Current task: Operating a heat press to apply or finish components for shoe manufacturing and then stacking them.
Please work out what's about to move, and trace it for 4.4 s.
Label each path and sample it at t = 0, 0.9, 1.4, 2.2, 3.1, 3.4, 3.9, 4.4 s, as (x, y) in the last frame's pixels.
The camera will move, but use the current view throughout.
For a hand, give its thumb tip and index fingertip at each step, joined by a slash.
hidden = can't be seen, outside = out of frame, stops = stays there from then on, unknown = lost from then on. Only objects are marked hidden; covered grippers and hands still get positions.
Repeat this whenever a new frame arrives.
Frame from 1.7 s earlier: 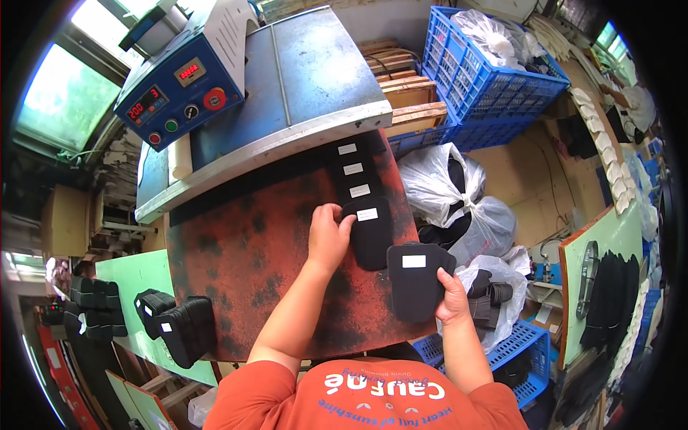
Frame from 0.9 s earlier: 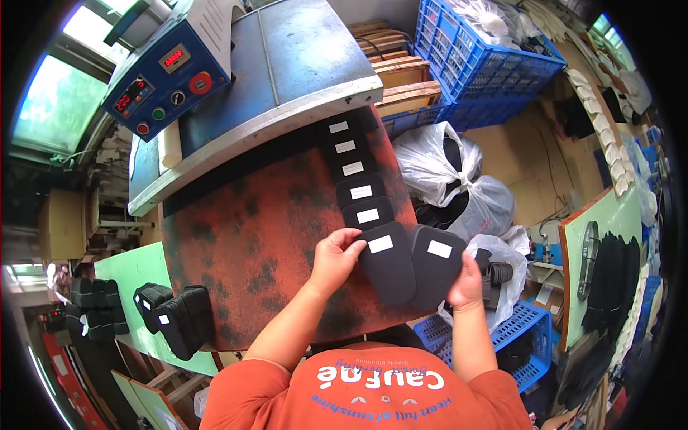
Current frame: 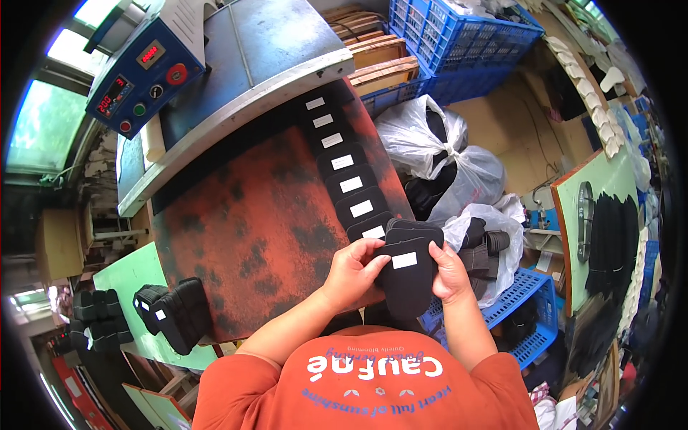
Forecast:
stack of black fabric pieces: (414, 263) (353, 181) (324, 193) (346, 179) hidden hidden hidden hidden
stack of black fabric pieces: (181, 316) (181, 316) (181, 316) (181, 316) (181, 316) (181, 316) (178, 313) (197, 292)
black fabric piece with white label: hidden (333, 212) (265, 138) stops
black fabric piece with white label: hidden hidden hidden (290, 184) (280, 173) stops
left hand: (383, 260)/(377, 245) (307, 190)/(307, 188) (261, 150)/(256, 149) (270, 173)/(268, 171) (292, 212)/(286, 203) (284, 216)/(276, 209) (196, 330)/(153, 317) (215, 325)/(165, 300)
right hand: (437, 240)/(424, 228) (369, 178)/(365, 164) (353, 163)/(331, 159) (375, 155)/(352, 149) (329, 201)/(325, 193) (320, 222)/(328, 195) (267, 280)/(259, 263) (203, 319)/(200, 281)

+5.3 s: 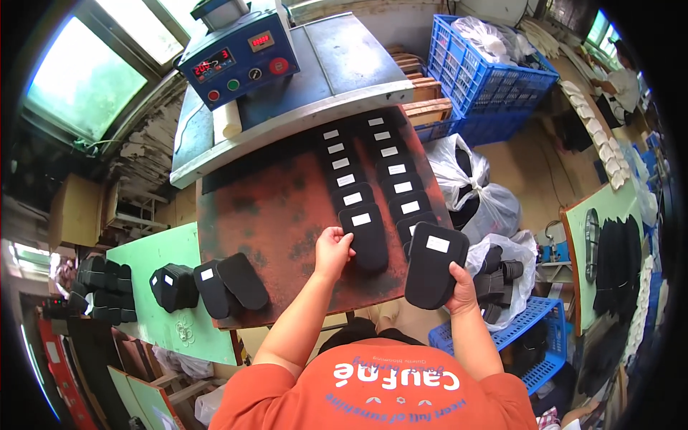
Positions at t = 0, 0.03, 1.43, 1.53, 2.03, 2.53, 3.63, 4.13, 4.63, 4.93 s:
stack of black fabric pieces: (434, 264) (430, 266) (387, 244) (375, 229) (346, 195) (345, 192) (354, 207) (356, 227) hidden hidden
black fabric piece with white label: hidden hidden (332, 209) (301, 181) (286, 154) stops
black fabric piece with white label: hidden hidden hidden hidden (315, 189) (290, 167) stops
black fabric piece with white label: hidden hidden hidden hidden hidden (311, 202) (293, 185) stops
left hand: (350, 235)/(345, 234) (351, 235)/(346, 234) (328, 227)/(327, 234) (293, 186)/(294, 187) (296, 177)/(295, 175) (294, 185)/(293, 181) (286, 199)/(279, 197) (295, 221)/(294, 224) (303, 238)/(295, 231) (264, 295)/(245, 289)
right hand: (448, 264)/(440, 242) (446, 265)/(440, 244) (402, 235)/(395, 222) (397, 219)/(379, 209) (355, 181)/(350, 175) (353, 180)/(348, 174) (380, 191)/(360, 185) (370, 212)/(357, 207) (344, 233)/(349, 221) (306, 274)/(302, 258)

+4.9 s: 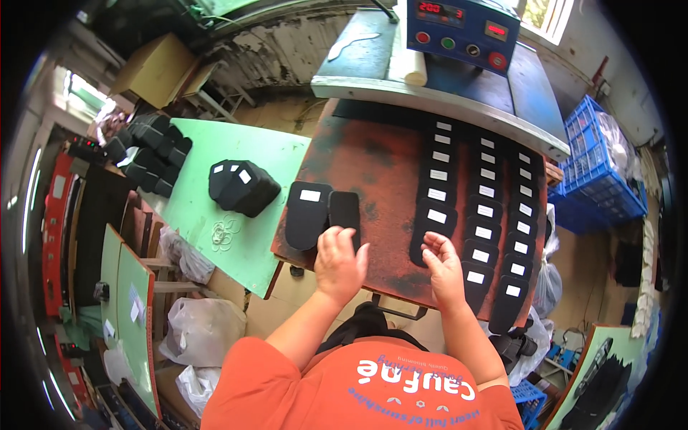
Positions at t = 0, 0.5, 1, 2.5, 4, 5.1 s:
stack of black fabric pieces: (306, 214) (306, 214) (306, 214) (420, 316) (424, 277) (417, 178)
black fabric piece with white label: (344, 215) (403, 247) (422, 252) (431, 251) (431, 251) hidden
left hand: (364, 250)/(350, 233) (378, 269)/(370, 253) (407, 245)/(405, 243) (408, 283)/(416, 263) (409, 249)/(408, 239) (385, 126)/(381, 128)
right hand: (423, 253)/(424, 236) (402, 254)/(400, 244) (446, 283)/(465, 264) (440, 339)/(438, 297) (441, 286)/(453, 258) (437, 191)/(442, 178)

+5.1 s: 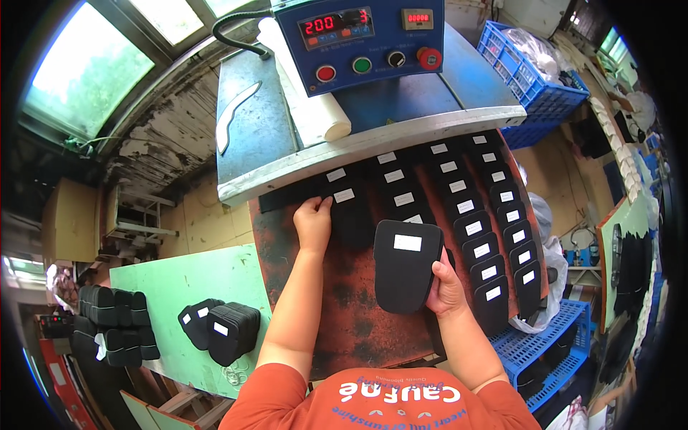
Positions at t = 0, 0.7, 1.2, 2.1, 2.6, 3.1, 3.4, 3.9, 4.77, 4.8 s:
stack of black fabric pieces: (406, 266) (418, 269) (430, 286) (443, 314) (447, 327) (438, 345) (431, 362) (472, 353) (355, 281) (352, 278)
black fabric piece with white label: (350, 215) (346, 201) (346, 201) (346, 201) (346, 201) (346, 201) (346, 201) (346, 201) hidden hidden
black fabric piece with white label: hidden (354, 238) (355, 224) (355, 224) (355, 224) (355, 224) (355, 224) (355, 224) hidden hidden
black fabric piece with white label: hidden hidden hidden (409, 311) (385, 292) (385, 292) (385, 292) (385, 292) hidden hidden
black fabric piece with white label: hidden hidden hidden hidden (421, 337) (400, 325) (400, 325) (400, 325) hidden hidden
black fabric piece with white label: hidden hidden hidden hidden hidden (427, 356) (423, 376) (399, 342) hidden hidden
left hand: (324, 196)/(320, 198) (329, 222)/(331, 218) (345, 240)/(342, 234) (380, 302)/(378, 291) (392, 325)/(386, 309) (402, 346)/(395, 334) (397, 358)/(398, 360) (377, 329)/(376, 327) (280, 208)/(272, 205) (281, 211)/(272, 207)
right hand: (433, 265)/(423, 233) (435, 263)/(433, 238) (459, 280)/(440, 255) (453, 309)/(450, 281) (465, 318)/(460, 293) (451, 344)/(448, 313) (446, 367)/(439, 330) (494, 347)/(489, 323) (376, 269)/(373, 245) (371, 267)/(370, 243)

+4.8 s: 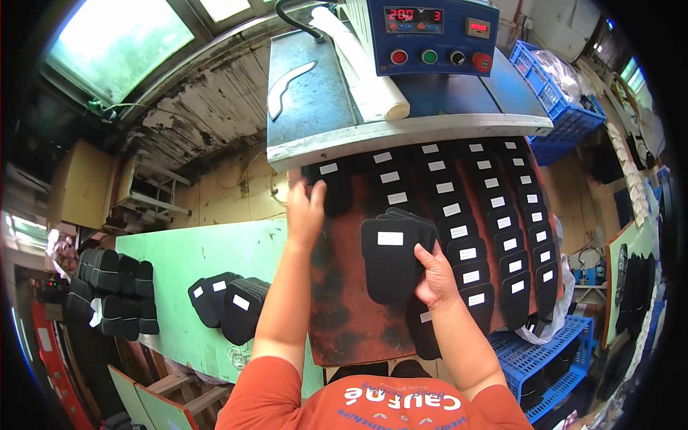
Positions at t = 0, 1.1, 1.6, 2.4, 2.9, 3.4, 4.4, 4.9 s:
red-black sliding press tray: (435, 236) (435, 236) (435, 236) (435, 236) (435, 236) (428, 208) (438, 182) (432, 177)
stack of black fabric pieces: (396, 258) (399, 231) (409, 240) (405, 270) hidden hidden hidden hidden
small stack of black fabric pieces: (202, 302) (202, 302) (202, 302) (202, 302) (202, 302) (202, 302) (221, 324) (236, 332)
black fabric piece with white label: hidden (374, 257) (348, 231) (348, 231) (348, 231) (348, 231) hidden hidden
black fabric piece with white label: hidden hidden (369, 268) (353, 255) (353, 255) (353, 255) hidden hidden
black fabric piece with white label: hidden hidden hidden (393, 302) (360, 301) (360, 301) hidden hidden
black fabric piece with white label: hidden hidden hidden hidden (396, 331) (365, 320) hidden hidden
left hand: (327, 187)/(317, 182) (347, 237)/(344, 226) (344, 252)/(342, 241) (370, 296)/(362, 281) (377, 322)/(371, 306) (341, 315)/(328, 305) (232, 341)/(230, 338) (236, 346)/(232, 334)
right hand: (417, 247)/(416, 225) (416, 225)/(406, 214) (438, 228)/(415, 219) (424, 269)/(412, 258) (419, 315)/(405, 304) (463, 324)/(454, 330) (471, 224)/(464, 228) (466, 209)/(456, 210)

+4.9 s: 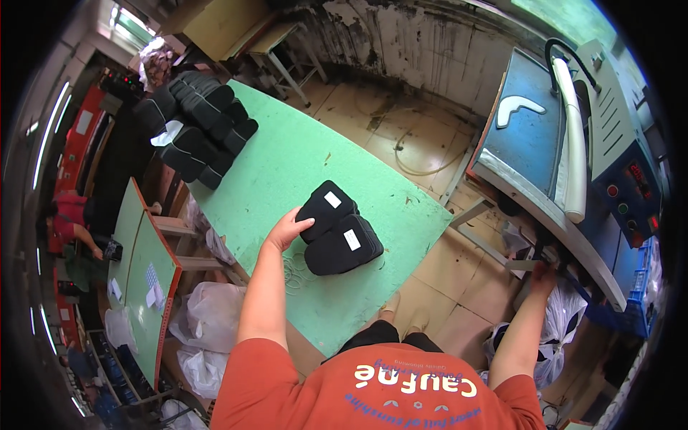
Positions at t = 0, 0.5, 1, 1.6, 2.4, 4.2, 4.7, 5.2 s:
red-black sliding press tray: (537, 226) hidden hidden hidden hidden (523, 307) stops
tall stack of black fabric pieces: (344, 246) (345, 248) (339, 255) (353, 259) stops
small bunch of black labeled fabric pieces: hidden hidden hidden hidden hidden (509, 340) (485, 398) (455, 355)
left hand: (314, 222)/(314, 210) (331, 284)/(323, 237) (316, 280)/(311, 240) (300, 260)/(289, 240) (319, 310)/(319, 305) (543, 308)/(545, 289) (490, 399)/(506, 391) (525, 230)/(523, 205)
right hand: (555, 264)/(548, 259) (526, 296)/(519, 293) (515, 344)/(509, 341) (560, 290)/(551, 272) (560, 283)/(550, 263) (492, 378)/(490, 365) (473, 410)/(483, 406) (447, 365)/(467, 361)

